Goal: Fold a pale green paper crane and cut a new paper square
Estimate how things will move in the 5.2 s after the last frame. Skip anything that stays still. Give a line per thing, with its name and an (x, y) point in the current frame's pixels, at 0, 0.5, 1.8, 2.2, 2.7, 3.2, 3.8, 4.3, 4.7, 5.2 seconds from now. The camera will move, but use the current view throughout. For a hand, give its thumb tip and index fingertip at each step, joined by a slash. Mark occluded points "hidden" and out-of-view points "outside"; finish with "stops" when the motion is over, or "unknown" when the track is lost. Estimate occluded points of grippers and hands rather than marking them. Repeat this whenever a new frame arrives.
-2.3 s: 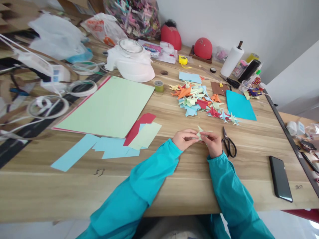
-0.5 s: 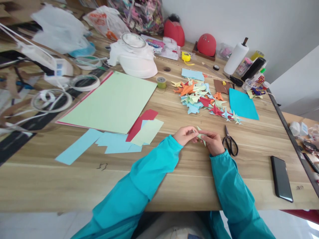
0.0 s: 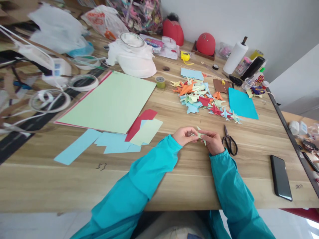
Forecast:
left hand: (201, 138)/(198, 136) (200, 136)/(196, 135) (200, 132)/(195, 132) (199, 131)/(195, 133) (199, 131)/(194, 131) (200, 133)/(196, 134) (200, 132)/(194, 132) (200, 132)/(194, 132) (200, 131)/(194, 132) (201, 134)/(194, 133)

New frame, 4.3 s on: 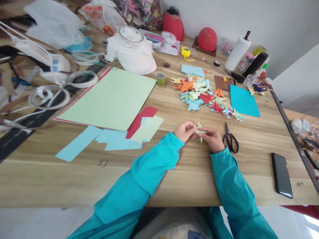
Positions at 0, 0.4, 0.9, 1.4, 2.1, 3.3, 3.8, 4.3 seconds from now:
pale green paper crane: (200, 131) (200, 131) (200, 131) (199, 130) (199, 130) (200, 131) (198, 130) (197, 125)

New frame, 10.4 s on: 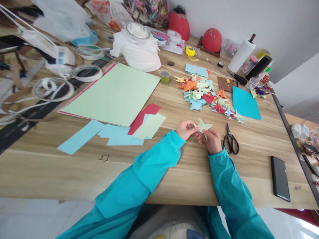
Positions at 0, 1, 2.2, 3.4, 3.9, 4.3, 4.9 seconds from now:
right hand: (203, 130)/(200, 134) (200, 132)/(198, 135) (200, 133)/(198, 135) (199, 133)/(197, 134) (202, 134)/(199, 133) (205, 128)/(204, 127) (204, 130)/(207, 125)

